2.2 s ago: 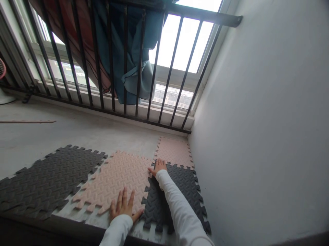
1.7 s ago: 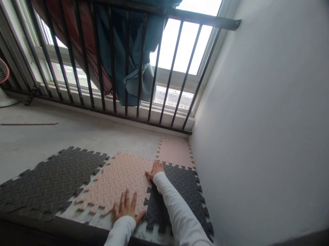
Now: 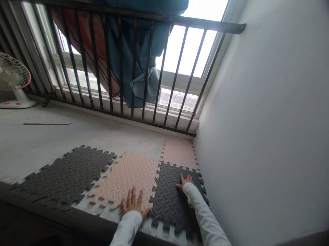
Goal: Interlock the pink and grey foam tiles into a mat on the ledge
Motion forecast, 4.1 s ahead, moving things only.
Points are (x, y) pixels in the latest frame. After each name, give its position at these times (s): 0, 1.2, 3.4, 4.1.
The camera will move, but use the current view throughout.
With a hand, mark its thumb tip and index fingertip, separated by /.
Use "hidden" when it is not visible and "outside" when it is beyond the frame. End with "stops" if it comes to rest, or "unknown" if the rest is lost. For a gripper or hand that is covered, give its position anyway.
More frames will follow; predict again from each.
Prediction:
grey foam tile: (68, 175) (83, 158) (148, 145) (149, 145)
left hand: (147, 206)/(142, 190) (96, 157)/(94, 157) (161, 159)/(161, 158) (164, 163)/(160, 156)
right hand: (175, 184)/(183, 174) (183, 186)/(186, 170) unknown

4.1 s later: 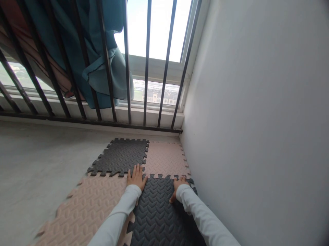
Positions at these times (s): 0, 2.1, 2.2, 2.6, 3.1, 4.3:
left hand: (146, 175)/(141, 166) (109, 191)/(102, 180) stops
right hand: (171, 207)/(176, 176) (155, 173)/(158, 163) unknown

